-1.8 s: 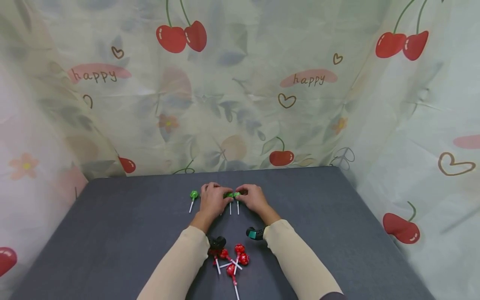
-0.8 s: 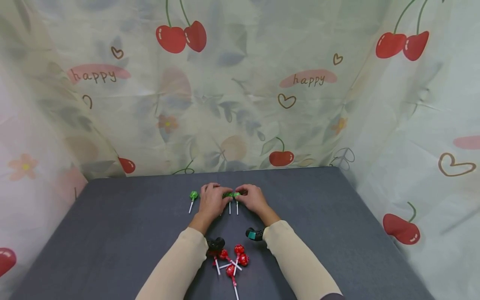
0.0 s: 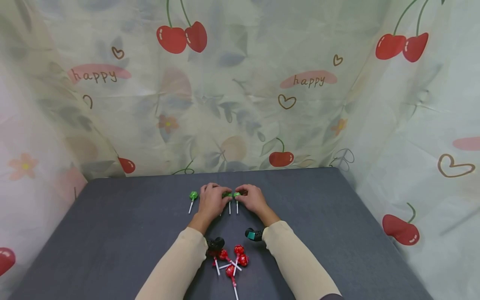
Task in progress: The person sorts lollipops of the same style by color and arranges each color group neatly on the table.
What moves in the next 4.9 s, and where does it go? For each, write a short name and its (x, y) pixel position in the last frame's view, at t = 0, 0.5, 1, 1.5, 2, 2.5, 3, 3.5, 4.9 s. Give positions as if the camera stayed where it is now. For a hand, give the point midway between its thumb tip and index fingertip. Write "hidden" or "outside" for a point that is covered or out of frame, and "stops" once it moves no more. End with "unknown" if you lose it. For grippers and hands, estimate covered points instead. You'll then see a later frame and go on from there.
right hand: (236, 192) (236, 191) (236, 192) (235, 192) (236, 190) (239, 189) (241, 193) (242, 211) (234, 244)

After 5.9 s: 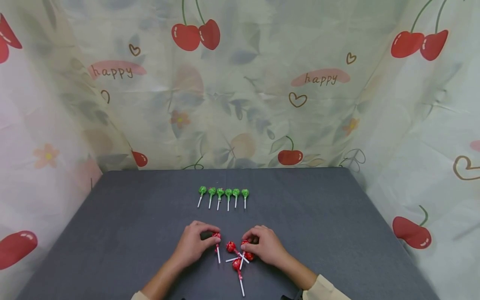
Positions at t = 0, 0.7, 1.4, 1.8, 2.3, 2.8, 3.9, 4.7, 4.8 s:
red lollipop: (217, 243) (199, 220) stops
red lollipop: (245, 249) (244, 249) (244, 249) (244, 249) (245, 250) (245, 249) (236, 215) (208, 215) (207, 216)
left hand: (221, 232) (204, 213) stops
right hand: (242, 240) (242, 240) (242, 240) (242, 240) (243, 240) (244, 240) (234, 207) (209, 207) (208, 209)

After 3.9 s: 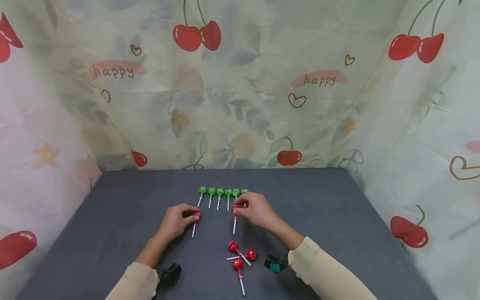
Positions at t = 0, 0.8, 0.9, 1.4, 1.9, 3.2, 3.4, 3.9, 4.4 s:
red lollipop: (235, 214) (208, 214) (207, 216) stops
right hand: (234, 207) (209, 207) stops

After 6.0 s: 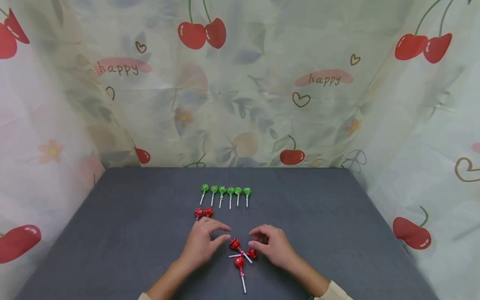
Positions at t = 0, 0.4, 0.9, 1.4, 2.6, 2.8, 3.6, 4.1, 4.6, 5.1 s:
red lollipop: (238, 247) (239, 248) (239, 247) (239, 247) (237, 246) (234, 242) (221, 219) stops
left hand: (230, 230) (238, 237) (239, 238) (239, 239) (237, 238) (234, 233) (223, 211) stops
right hand: (249, 236) (253, 247) stops

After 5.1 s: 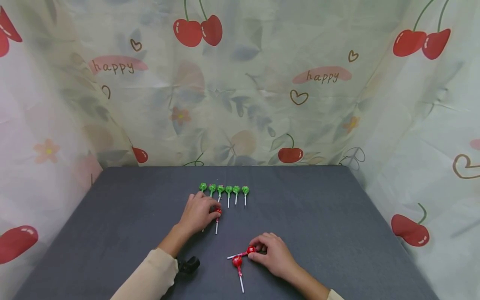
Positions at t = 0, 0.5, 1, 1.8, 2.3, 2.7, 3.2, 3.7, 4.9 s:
red lollipop: (248, 251) (248, 251) (248, 251) (242, 232) (233, 217) (227, 216) stops
right hand: (249, 248) (249, 247) (247, 246) (243, 226) (234, 209) (227, 209) stops

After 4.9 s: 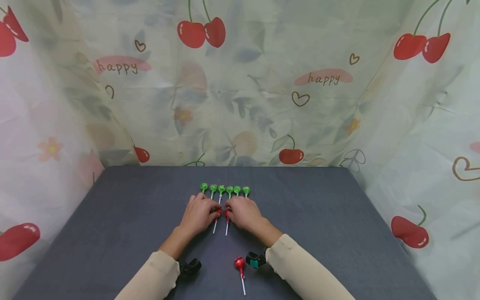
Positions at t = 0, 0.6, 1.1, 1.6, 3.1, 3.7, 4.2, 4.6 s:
red lollipop: (241, 268) (241, 268) (241, 268) (241, 268) (241, 258) (239, 224) stops
right hand: (227, 208) (231, 206) (231, 220) (233, 236) (237, 248) (238, 215) (237, 211) (237, 211)

